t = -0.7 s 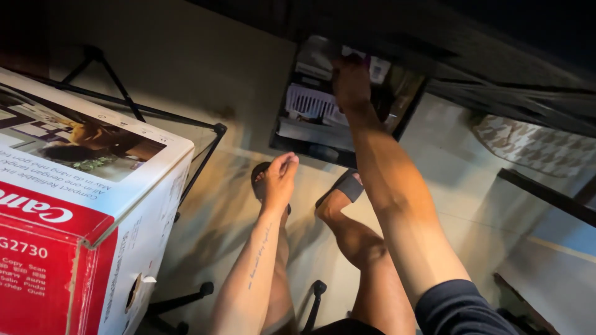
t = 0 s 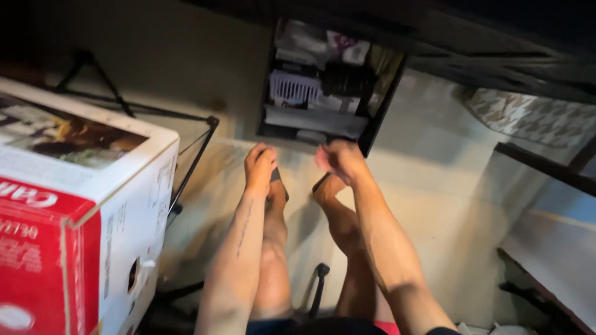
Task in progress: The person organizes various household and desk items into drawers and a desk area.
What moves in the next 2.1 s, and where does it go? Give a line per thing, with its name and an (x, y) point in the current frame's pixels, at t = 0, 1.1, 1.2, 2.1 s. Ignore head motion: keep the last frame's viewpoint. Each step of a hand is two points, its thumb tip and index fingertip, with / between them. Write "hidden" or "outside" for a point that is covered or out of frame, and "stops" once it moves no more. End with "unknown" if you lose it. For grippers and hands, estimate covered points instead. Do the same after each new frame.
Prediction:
left hand: (272, 150)/(267, 142) (254, 33)/(285, 28) (254, 26)/(286, 23) outside
right hand: (327, 145)/(321, 149) (403, 78)/(398, 53) (398, 77)/(397, 58) outside

